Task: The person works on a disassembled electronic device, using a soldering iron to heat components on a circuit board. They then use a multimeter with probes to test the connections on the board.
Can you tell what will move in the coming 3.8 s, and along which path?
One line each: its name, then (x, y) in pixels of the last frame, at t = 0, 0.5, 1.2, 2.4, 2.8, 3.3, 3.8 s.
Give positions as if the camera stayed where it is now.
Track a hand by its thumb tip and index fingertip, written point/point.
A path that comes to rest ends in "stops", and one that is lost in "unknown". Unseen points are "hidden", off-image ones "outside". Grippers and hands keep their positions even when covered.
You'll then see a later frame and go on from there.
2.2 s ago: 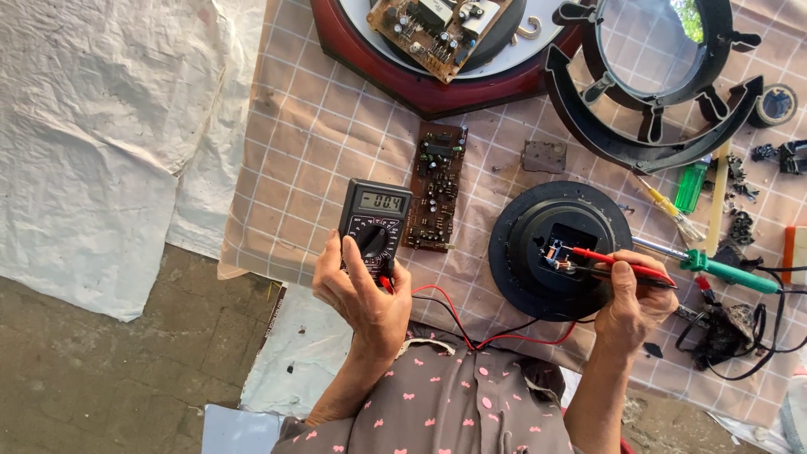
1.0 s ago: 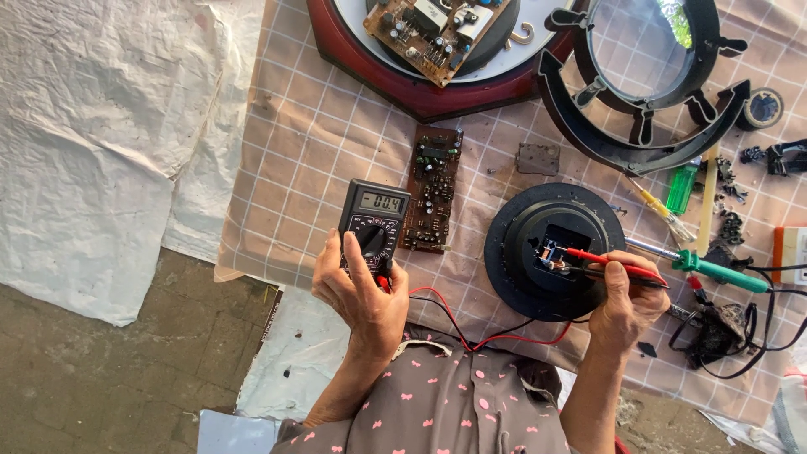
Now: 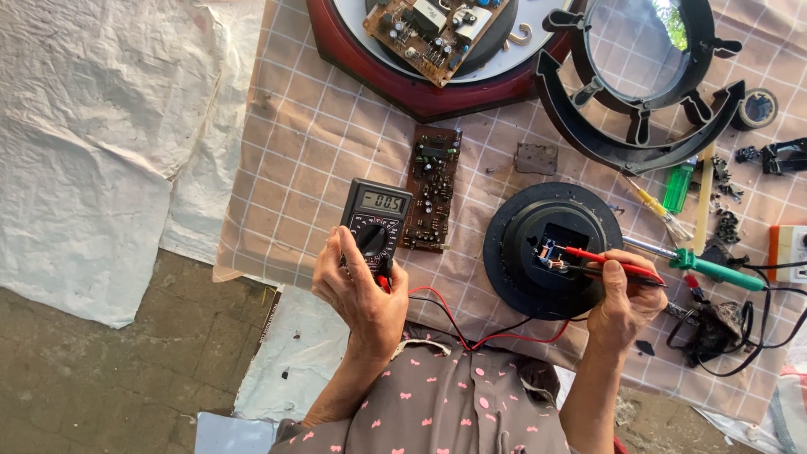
black digital multimeter: (375, 227) (377, 228) (380, 226) (375, 203) (375, 200) (377, 201) (395, 219)
left hand: (381, 257)/(343, 232) (382, 257)/(345, 232) (387, 256)/(350, 229) (376, 212)/(352, 203) (380, 205)/(361, 209) (382, 207)/(361, 211) (398, 226)/(380, 230)

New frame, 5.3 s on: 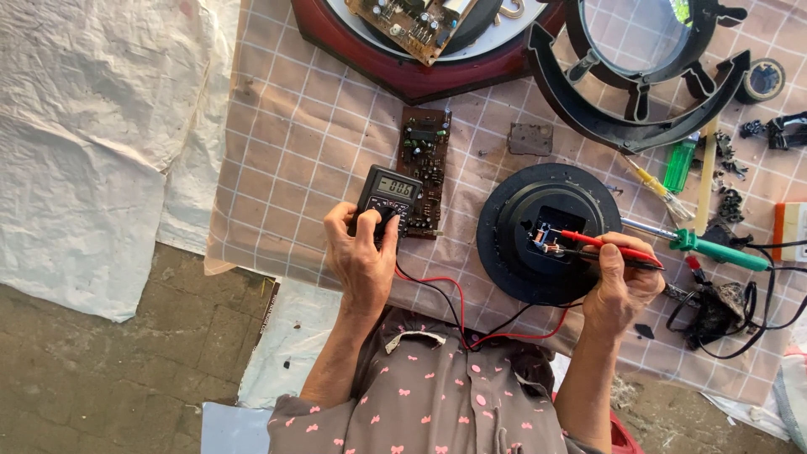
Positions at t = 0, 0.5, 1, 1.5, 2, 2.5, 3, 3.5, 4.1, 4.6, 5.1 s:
black digital multimeter: (386, 209) (384, 207) (379, 205) (334, 158) stops
red and black test probes: (607, 250) (606, 252) (608, 252) (661, 317) (534, 361) (500, 402) (352, 291) (321, 123) (349, 162) (357, 171) (357, 171)
left hand: (393, 213)/(377, 220) (389, 207)/(373, 227) (380, 207)/(371, 230) (334, 157)/(323, 178) (496, 365)/(528, 274) (471, 373)/(472, 355) (294, 285)/(294, 260) (285, 117)/(290, 121) (351, 210)/(359, 194) (382, 258)/(355, 214) (519, 272)/(536, 262)
right hand: (609, 243)/(606, 240) (609, 244)/(606, 241) (608, 242)/(609, 242) (681, 314)/(674, 311) (550, 383)/(529, 382) (558, 443)/(532, 442) (502, 384)/(448, 334) (545, 357)/(512, 334) (551, 353)/(524, 331) (570, 366)/(542, 341) (606, 367)/(597, 343)

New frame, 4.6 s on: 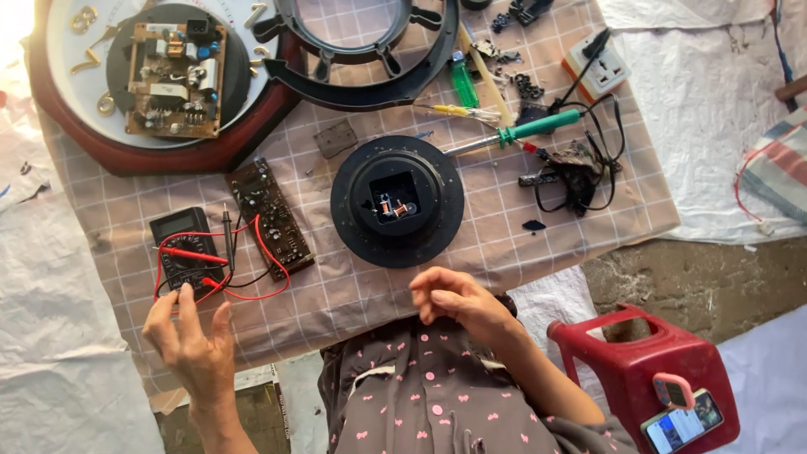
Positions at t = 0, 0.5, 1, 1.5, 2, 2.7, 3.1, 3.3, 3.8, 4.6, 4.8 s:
small translucent plastic cover: (335, 139) (335, 139) (335, 139) (335, 139) (336, 140) (363, 228) (407, 297) (405, 311) (407, 323) (447, 241) (436, 233)
left hand: (228, 307)/(188, 286) (339, 248)/(340, 233) (335, 252)/(332, 236) (323, 250)/(326, 236) (329, 161)/(313, 133) (369, 241)/(347, 215) (410, 307)/(395, 281) (419, 325)/(402, 293) (398, 344)/(397, 336) (390, 267)/(362, 238) (382, 253)/(355, 226)
right hand: (433, 296)/(412, 290) (487, 277)/(474, 262) (559, 169)/(554, 162) (474, 189)/(470, 183) (475, 193)/(471, 189) (484, 206)/(476, 200) (429, 294)/(423, 277) (428, 307)/(421, 286) (413, 352)/(431, 295) (445, 263)/(486, 219) (435, 254)/(472, 209)

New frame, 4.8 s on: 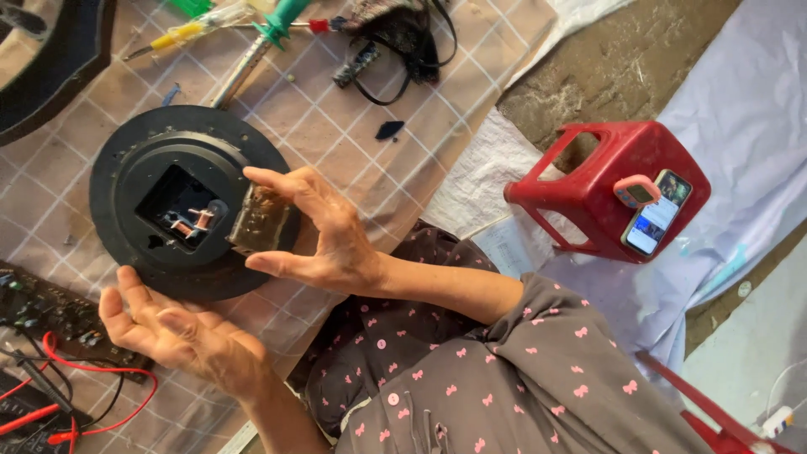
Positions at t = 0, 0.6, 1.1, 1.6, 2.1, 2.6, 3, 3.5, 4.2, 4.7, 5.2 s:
small translucent plastic cover: (260, 219) (291, 175) (311, 145) (309, 139) (296, 160) (294, 127) (278, 132) (275, 121) (274, 120) (274, 122) (271, 127)
small copper coil: (203, 221) (203, 221) (203, 221) (203, 221) (203, 221) (203, 221) (203, 221) (217, 221) (220, 220) (164, 226) (98, 233)
left hand: (164, 317)/(116, 296) (150, 301)/(102, 283) (156, 319)/(125, 305) (156, 315)/(135, 299) (165, 317)/(139, 304) (158, 315)/(140, 298) (176, 251)/(163, 242) (203, 213)/(192, 213) (216, 222)/(195, 234) (221, 221)/(210, 219) (73, 228)/(71, 242)
right hand: (253, 261)/(258, 173) (299, 197)/(293, 135) (346, 125)/(290, 133) (340, 129)/(297, 125) (313, 162)/(291, 140) (292, 164)/(305, 103) (272, 163)/(275, 97) (271, 153)/(268, 92) (274, 149)/(269, 98) (271, 150)/(267, 99) (270, 155)/(264, 103)

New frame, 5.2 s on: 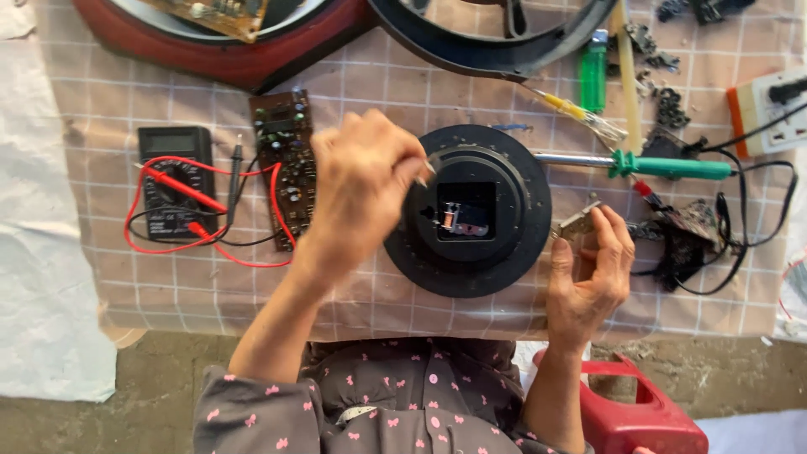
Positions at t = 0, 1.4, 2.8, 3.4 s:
small copper coil: (425, 172) (383, 138) stops
left hand: (431, 162)/(421, 169) (447, 229)/(439, 207) (439, 224)/(436, 197) (440, 258)/(415, 163)
right hand: (557, 236)/(596, 209) (555, 232)/(592, 208) (556, 233)/(593, 211) (466, 197)/(462, 194)

